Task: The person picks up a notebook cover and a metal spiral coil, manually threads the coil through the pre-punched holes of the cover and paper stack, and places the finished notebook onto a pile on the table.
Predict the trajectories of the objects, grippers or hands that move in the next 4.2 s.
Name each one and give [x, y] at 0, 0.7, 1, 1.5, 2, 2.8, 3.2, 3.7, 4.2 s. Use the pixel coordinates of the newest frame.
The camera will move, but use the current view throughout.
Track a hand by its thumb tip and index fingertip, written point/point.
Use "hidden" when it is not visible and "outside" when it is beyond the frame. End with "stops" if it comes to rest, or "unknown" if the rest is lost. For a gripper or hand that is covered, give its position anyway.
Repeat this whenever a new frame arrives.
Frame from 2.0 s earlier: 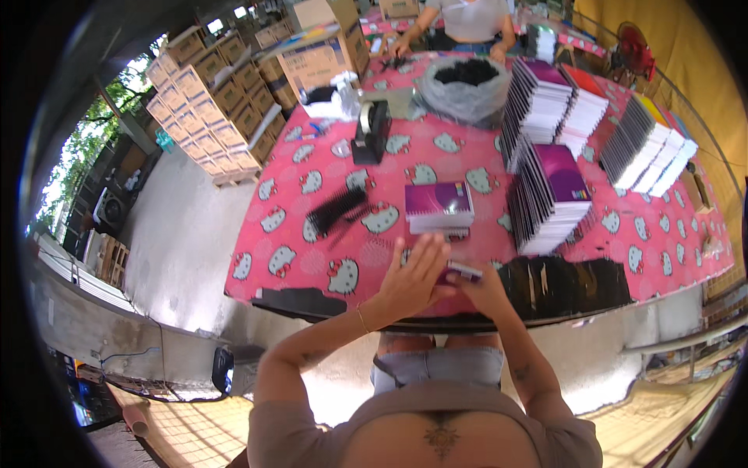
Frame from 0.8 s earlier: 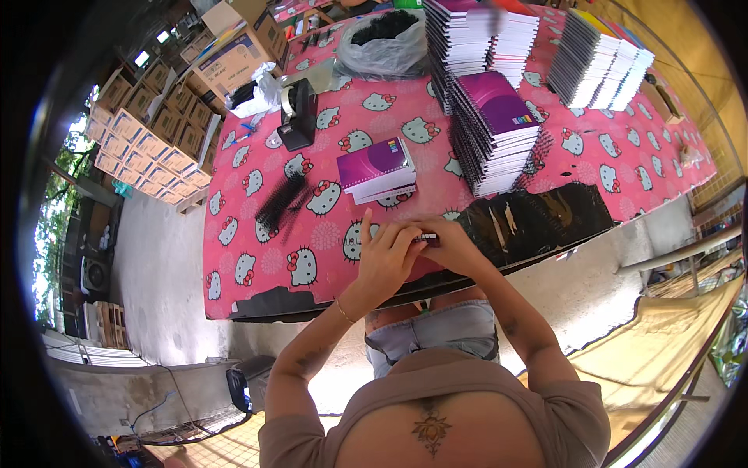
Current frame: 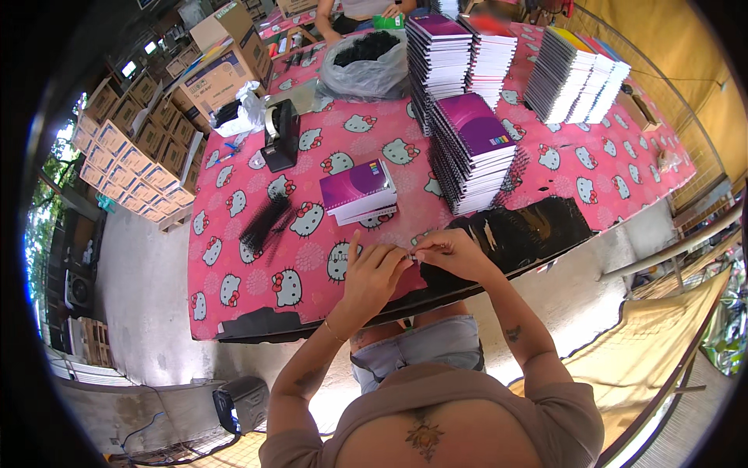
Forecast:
purple notebook: [409, 269] [403, 266] [403, 267] [392, 235] [484, 110] [477, 123] stops
purple notebook: [354, 185] [354, 185] [354, 185] [354, 185] [354, 185] [354, 185] [349, 187] [386, 256] [384, 252]
left hand: [408, 262]/[403, 253] [395, 263]/[400, 247] [392, 261]/[397, 245] [389, 247]/[386, 229] [476, 85]/[479, 64] [451, 146]/[428, 125] [357, 222]/[363, 200] [329, 237]/[316, 221] [307, 235]/[304, 225]
right hand: [420, 256]/[418, 253] [416, 251]/[415, 244] [413, 258]/[414, 246] [403, 274]/[411, 234] [499, 114]/[501, 94] [540, 95]/[523, 85] [452, 230]/[451, 195] [405, 257]/[406, 246] [400, 255]/[396, 244]

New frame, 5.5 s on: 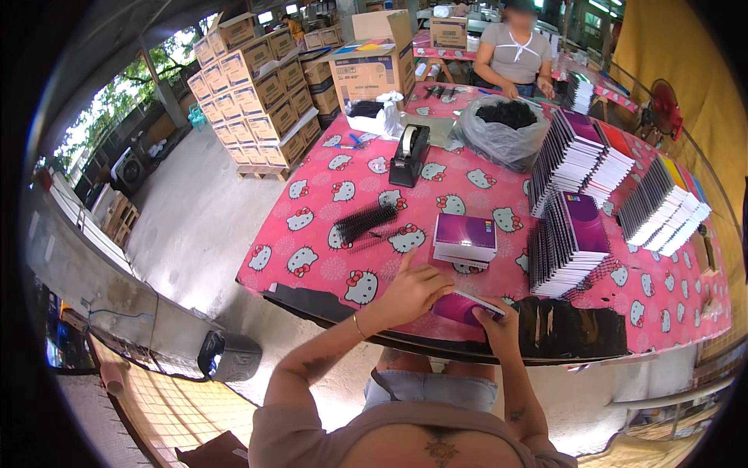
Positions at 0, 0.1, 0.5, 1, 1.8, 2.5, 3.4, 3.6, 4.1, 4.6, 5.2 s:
purple notebook: [465, 308] [465, 310] [465, 315] [469, 312] [481, 309] [469, 311] [485, 320] [550, 268] [588, 222] stops
black spiral coil: [451, 289] [450, 292] [452, 299] [457, 294] [470, 302] [463, 304] [483, 310] hidden hidden hidden hidden
left hand: [446, 295]/[451, 278] [447, 298]/[450, 287] [450, 309]/[449, 297] [455, 324]/[450, 279] [467, 328]/[470, 281] [476, 337]/[479, 299] [475, 314]/[479, 309] [507, 263]/[525, 253] [559, 233]/[575, 227] [458, 251]/[463, 241] [456, 240]/[460, 234]
right hand: [474, 311]/[476, 301] [475, 313]/[476, 302] [475, 317]/[475, 306] [470, 310]/[471, 299] [467, 314]/[470, 290] [463, 315]/[465, 297] [494, 311]/[499, 306] [564, 287]/[581, 273] [594, 252]/[603, 234] [583, 307]/[584, 297] [496, 285]/[500, 269]

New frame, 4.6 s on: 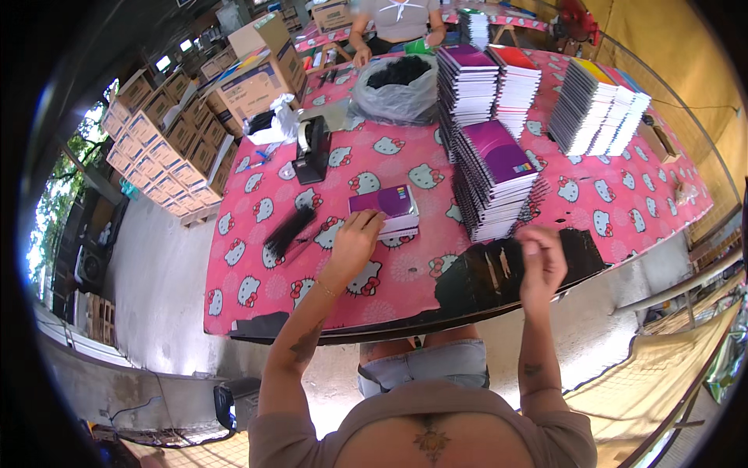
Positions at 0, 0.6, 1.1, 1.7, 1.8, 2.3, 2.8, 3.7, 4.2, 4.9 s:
purple notebook: [382, 204] [380, 204] [407, 268] [407, 274] [407, 275] [404, 276] [401, 277] [398, 283] [398, 282] [409, 288]
black spiral coil: hidden hidden [308, 238] [320, 229] [322, 235] [358, 280] [359, 275] [362, 277] [365, 272] [381, 272]
left hand: [381, 227]/[382, 215] [376, 217]/[378, 210] [392, 267]/[397, 254] [319, 238]/[313, 230] [328, 242]/[322, 236] [365, 279]/[365, 265] [368, 283]/[363, 264] [373, 282]/[368, 271] [377, 284]/[374, 256] [409, 284]/[383, 241]
right hand: [527, 243]/[524, 232] [432, 247]/[431, 230] [416, 266]/[418, 239] [419, 276]/[427, 260] [418, 277]/[421, 259] [415, 281]/[415, 268] [423, 279]/[417, 264] [421, 284]/[414, 272] [425, 281]/[418, 268] [425, 277]/[422, 267]

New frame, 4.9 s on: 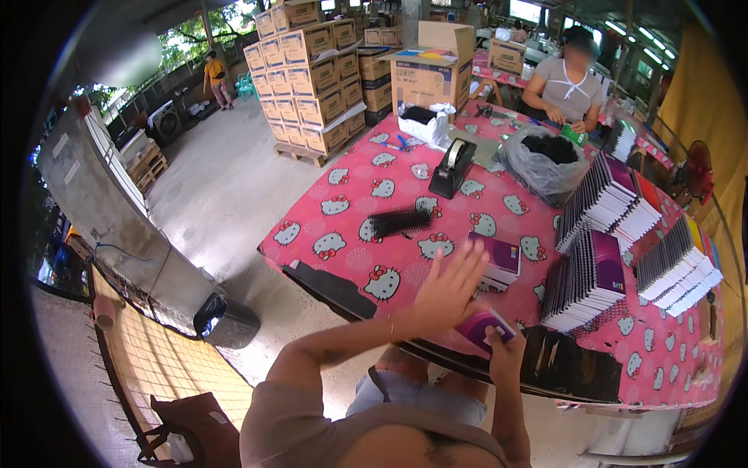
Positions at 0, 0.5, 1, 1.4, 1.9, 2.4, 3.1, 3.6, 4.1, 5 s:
purple notebook: [484, 329] [490, 327] [483, 317] [488, 319] [492, 334] [487, 335] [483, 340] [490, 340] [569, 313] [604, 254]
black spiral coil: [477, 304] [487, 314] [485, 309] [490, 317] [499, 329] [501, 328] [499, 331] [507, 329] hidden hidden
left hand: [477, 326]/[482, 280] [480, 345]/[487, 298] [481, 357]/[495, 314] [495, 342]/[505, 294] [491, 340]/[498, 313] [489, 331]/[490, 322] [487, 337]/[494, 326] [487, 334]/[497, 325] [574, 299]/[589, 279] [481, 270]/[491, 261]
right hand: [493, 327]/[494, 319] [491, 329]/[490, 322] [487, 328]/[487, 319] [483, 329]/[484, 317] [483, 336]/[487, 321] [492, 338]/[499, 324] [499, 337]/[501, 335] [499, 337]/[507, 326] [558, 325]/[584, 295] [581, 275]/[603, 252]

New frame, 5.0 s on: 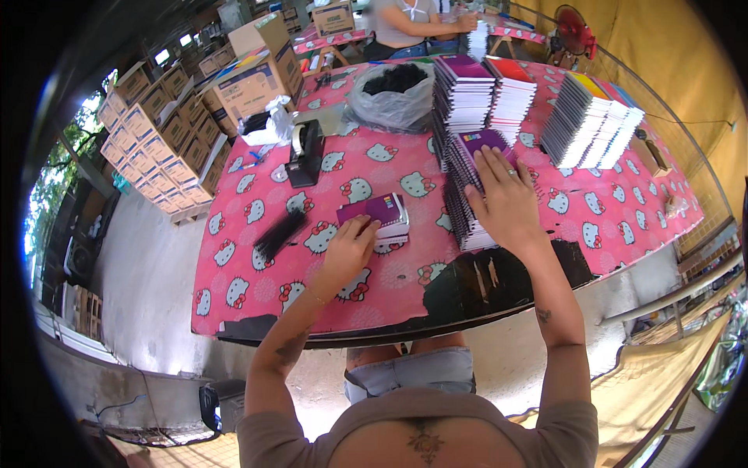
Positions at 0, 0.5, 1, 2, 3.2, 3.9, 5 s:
purple notebook: [370, 212] [407, 275] [407, 277] [408, 276] [407, 283] stops
black spiral coil: hidden hidden [282, 232] [361, 272] [374, 276] [378, 278] [386, 267]
left hand: [373, 234]/[377, 222] [388, 279]/[394, 259] [287, 227]/[281, 223] [362, 274]/[360, 268] [374, 278]/[379, 273] [381, 283]/[375, 274] [392, 288]/[377, 256]
right hand: [471, 188]/[484, 153] [416, 282]/[425, 256] [414, 281]/[418, 273] [414, 282]/[413, 272] [419, 286]/[417, 279] [418, 290]/[414, 278] [416, 286]/[412, 273]

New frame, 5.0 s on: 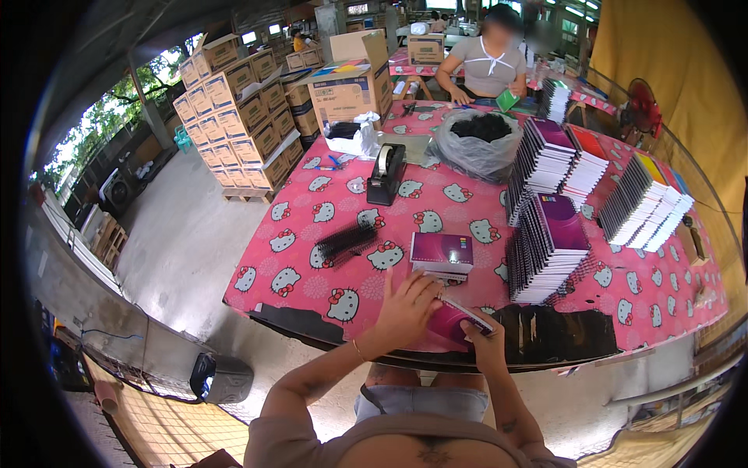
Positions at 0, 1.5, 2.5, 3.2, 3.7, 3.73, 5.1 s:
purple notebook: [458, 323] [455, 323] [437, 335] [450, 336] [452, 332] [451, 334] [451, 324]
black spiral coil: [442, 298] [446, 312] [438, 321] [443, 326] [446, 319] [447, 324] [456, 318]
left hand: [442, 319]/[436, 286] [439, 314]/[442, 302] [430, 326]/[434, 316] [437, 330]/[436, 320] [447, 358]/[439, 316] [448, 345]/[438, 302] [460, 355]/[456, 310]
right hand: [464, 322]/[463, 310] [456, 325]/[454, 312] [444, 330]/[446, 319] [457, 336]/[456, 318] [452, 332]/[451, 318] stops

